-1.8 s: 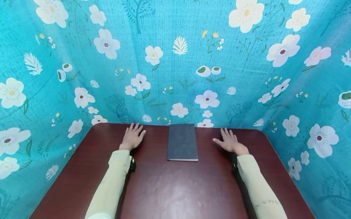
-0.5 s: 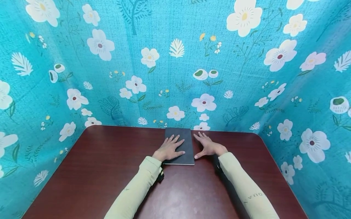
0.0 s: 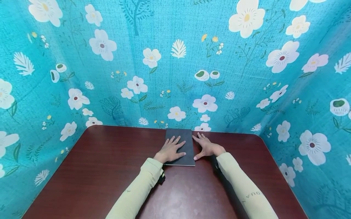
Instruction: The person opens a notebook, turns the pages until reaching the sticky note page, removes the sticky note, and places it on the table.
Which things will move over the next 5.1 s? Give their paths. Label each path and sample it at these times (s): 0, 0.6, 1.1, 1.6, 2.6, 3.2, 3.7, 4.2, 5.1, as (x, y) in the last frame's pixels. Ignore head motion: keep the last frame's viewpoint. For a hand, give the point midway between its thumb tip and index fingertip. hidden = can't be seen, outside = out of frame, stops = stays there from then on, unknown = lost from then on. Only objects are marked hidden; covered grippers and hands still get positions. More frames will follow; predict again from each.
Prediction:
dark gray notebook: (179, 147) (179, 147) (179, 147) (180, 147) (180, 146) (178, 146) (177, 147) (174, 147) (165, 147)

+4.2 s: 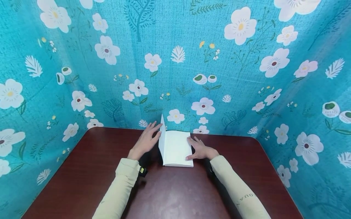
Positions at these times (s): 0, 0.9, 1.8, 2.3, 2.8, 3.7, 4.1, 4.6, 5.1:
dark gray notebook: (173, 147) (165, 148) (165, 148) (165, 149) (165, 148) (165, 146) stops
left hand: (164, 128) (144, 144) (165, 145) unknown

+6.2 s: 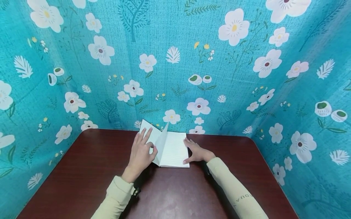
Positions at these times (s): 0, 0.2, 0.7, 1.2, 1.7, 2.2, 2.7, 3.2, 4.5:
left hand: (156, 147) (154, 146) (149, 147) (140, 151) (133, 158) (132, 163) (132, 163) (148, 149) (160, 149)

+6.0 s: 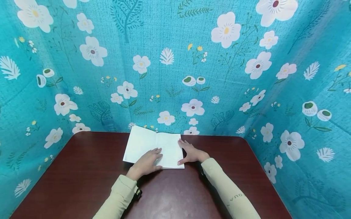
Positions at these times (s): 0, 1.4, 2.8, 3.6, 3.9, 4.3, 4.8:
left hand: (165, 162) (160, 166) (159, 156) (149, 149) (146, 149) (143, 150) (138, 152)

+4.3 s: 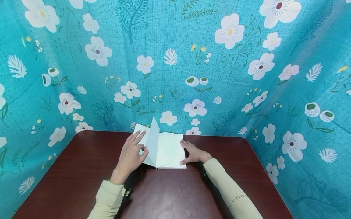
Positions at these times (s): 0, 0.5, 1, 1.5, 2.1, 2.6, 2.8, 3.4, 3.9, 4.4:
left hand: (146, 149) (141, 151) (135, 155) (130, 163) (130, 168) (130, 169) (130, 166) (150, 155) (158, 150) (157, 150)

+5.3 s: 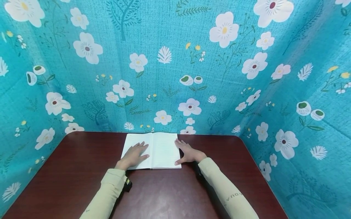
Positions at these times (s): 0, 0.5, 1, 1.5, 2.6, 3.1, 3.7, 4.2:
left hand: (151, 150) (157, 155) (164, 163) (162, 166) (155, 165) (154, 159) (148, 150) (144, 148)

